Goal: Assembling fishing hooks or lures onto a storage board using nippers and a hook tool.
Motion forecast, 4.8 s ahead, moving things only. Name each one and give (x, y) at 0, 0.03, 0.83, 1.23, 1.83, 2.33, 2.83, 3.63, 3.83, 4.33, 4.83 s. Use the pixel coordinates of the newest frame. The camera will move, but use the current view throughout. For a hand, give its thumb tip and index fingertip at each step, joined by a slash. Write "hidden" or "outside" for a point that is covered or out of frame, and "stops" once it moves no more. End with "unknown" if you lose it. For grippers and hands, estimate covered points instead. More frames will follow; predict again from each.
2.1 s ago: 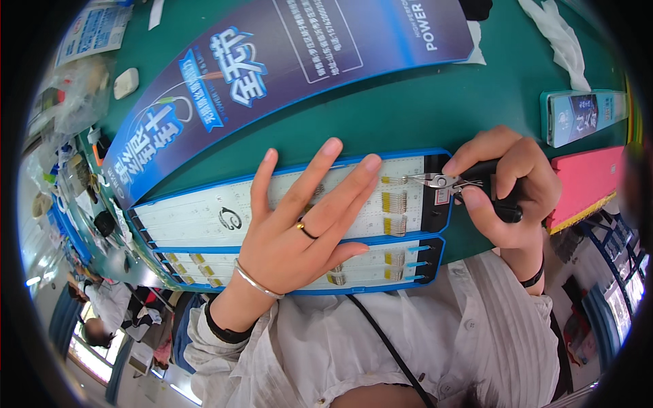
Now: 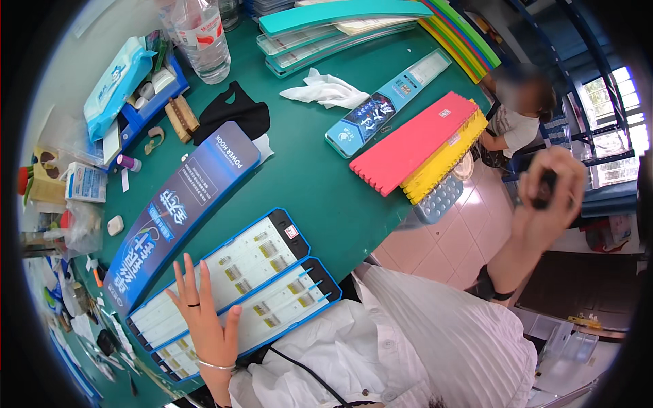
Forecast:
black-handled nippers: (546, 188) (556, 203) (430, 334) (423, 228) (249, 340) (246, 333) (247, 333) (262, 286) (264, 251) (270, 224) (261, 232)
fishing line with gold hooks: hidden hidden hidden hidden (254, 361) (243, 355) (244, 355) (219, 283) (211, 257) (223, 255) (223, 256)
left hand: (240, 300)/(201, 264) (243, 300)/(203, 261) (320, 318)/(338, 296) (207, 324)/(205, 320) (135, 339)/(130, 338) (134, 328)/(130, 331) (135, 329)/(130, 338) (198, 299)/(179, 311) (206, 279)/(190, 287) (216, 266)/(199, 266) (218, 266)/(200, 267)
right hand: (568, 165)/(555, 157) (576, 177)/(564, 170) (393, 369)/(388, 373) (451, 201)/(445, 201) (242, 356)/(243, 359) (239, 351)/(238, 351) (239, 351)/(238, 350) (244, 279)/(224, 273) (251, 240)/(225, 233) (267, 245)/(258, 196) (260, 258)/(268, 226)

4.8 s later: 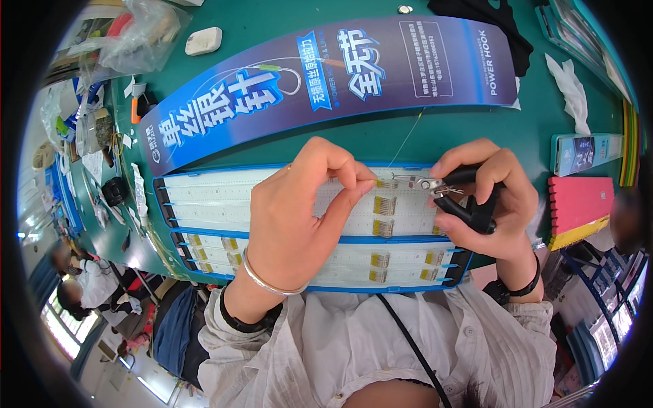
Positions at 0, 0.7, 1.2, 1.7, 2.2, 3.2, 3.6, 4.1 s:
black-handled nippers: (461, 192) (456, 193) (456, 194) (450, 194) (450, 197) (506, 202) (511, 209) (502, 208)
fishing line with gold hooks: (385, 183) (390, 184) (391, 188) (387, 187) (388, 186) (445, 202) stops
left hand: (359, 184)/(341, 179) (359, 249)/(364, 188) (372, 256)/(366, 193) (361, 244)/(356, 188) (363, 240)/(361, 186) (414, 208)/(435, 190) (423, 209)/(439, 197) (414, 208)/(433, 199)
right hand: (435, 218)/(479, 195) (444, 200)/(472, 201) (449, 200)/(472, 204) (440, 200)/(467, 204) (442, 203)/(468, 208) (523, 198)/(531, 188) (529, 203)/(531, 195) (511, 206)/(519, 201)

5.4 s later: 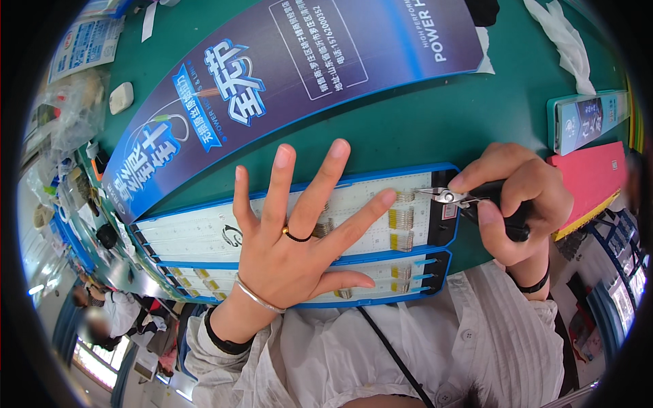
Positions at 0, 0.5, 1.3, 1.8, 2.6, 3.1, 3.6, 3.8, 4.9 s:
black-handled nippers: (477, 202) (476, 200) (476, 207) (473, 211) (508, 187) (519, 189) (569, 329) (616, 232) (594, 202)
pink notched foam board: (592, 175) (592, 175) (592, 175) (592, 175) (592, 175) (592, 175) (592, 175) (592, 175) (572, 162)
left hand: (382, 286)/(371, 200) (381, 287)/(363, 196) (382, 280)/(364, 194) (379, 276)/(371, 197) (287, 275)/(230, 228) (263, 286)/(224, 265) (263, 271)/(232, 242) (267, 270)/(238, 238) (260, 289)/(227, 270)
right hand: (477, 204)/(504, 210) (479, 203)/(510, 209) (471, 214)/(502, 216) (468, 218)/(501, 221) (514, 192)/(529, 169) (526, 190)/(540, 176) (576, 330)/(581, 319) (621, 216)/(625, 213) (598, 195)/(602, 194)

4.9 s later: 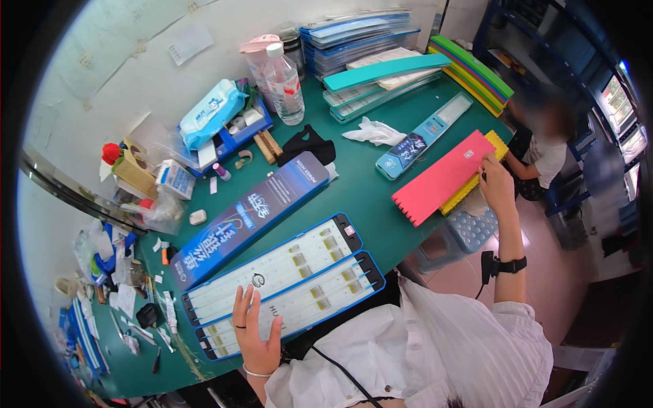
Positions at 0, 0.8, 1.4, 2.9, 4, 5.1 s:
black-handled nippers: (484, 175) (515, 177) (549, 180) (574, 274) (344, 290) (295, 332)
fishing line with gold hooks: hidden hidden hidden hidden (340, 308) (290, 347)
left hand: (276, 319)/(256, 292) (262, 321)/(244, 298) (241, 332)/(219, 310) (456, 244)/(459, 240) (204, 341)/(199, 337) (184, 306)/(177, 307)
right hand: (481, 170)/(483, 165) (480, 169)/(481, 160) (534, 158)/(529, 162) (604, 271)/(599, 268) (325, 297)/(317, 298) (280, 342)/(277, 338)

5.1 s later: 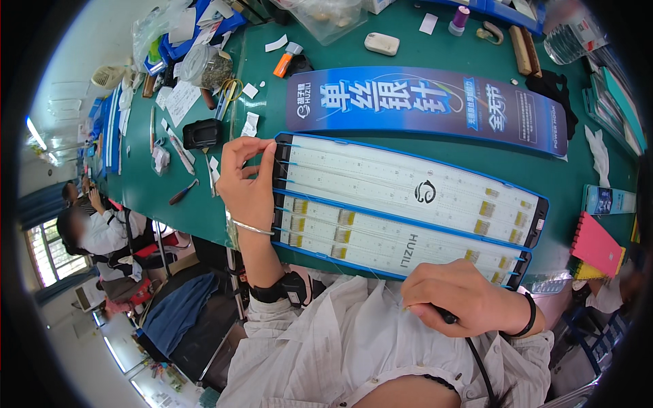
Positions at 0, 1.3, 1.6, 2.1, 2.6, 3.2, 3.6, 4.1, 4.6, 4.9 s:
black-handled nippers: (444, 313) (532, 231) (570, 193) (567, 239) (560, 229) (570, 217) (567, 218) (554, 221) (554, 215) (560, 228)
fishing line with gold hooks: (407, 307) (494, 194) (481, 184) stops
left hand: (271, 145)/(258, 142) (467, 195)/(475, 186) (466, 188)/(475, 166) (304, 300)/(299, 289) (290, 314)/(291, 317) (270, 281)/(269, 281) (279, 266)/(277, 265) (300, 272)/(297, 269) unknown
right hand: (410, 304)/(415, 303) (518, 207)/(527, 204) (557, 177)/(565, 163) (555, 229)/(561, 216) (545, 219)/(547, 210) (554, 202)/(556, 191) (551, 201)/(554, 191) (540, 200)/(546, 192) (544, 195)/(549, 191) (554, 213)/(558, 205)

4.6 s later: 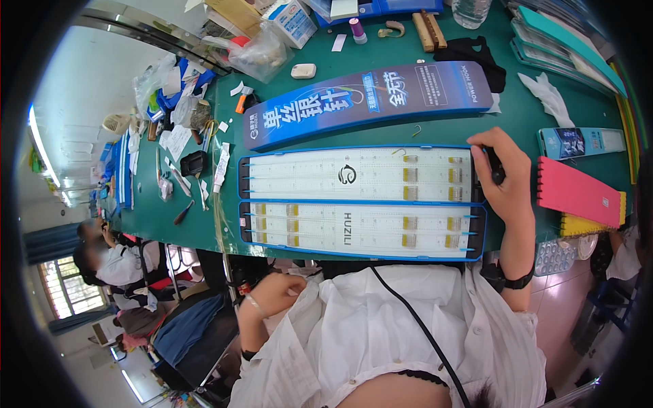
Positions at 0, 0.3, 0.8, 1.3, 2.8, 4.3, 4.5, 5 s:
black-handled nippers: (494, 165) (509, 177) (495, 214) (492, 211) (437, 149) (456, 158) (457, 163) (458, 165)
fishing line with gold hooks: (399, 151) (399, 151) (399, 151) (399, 151) (399, 151) (410, 161) (412, 164) (414, 166)
right hand: (476, 150)/(477, 143) (495, 163)/(497, 154) (483, 208)/(496, 173) (479, 205)/(488, 174) (426, 160)/(450, 142) (444, 169)/(469, 159) (446, 170)/(470, 165) (452, 170)/(471, 166)

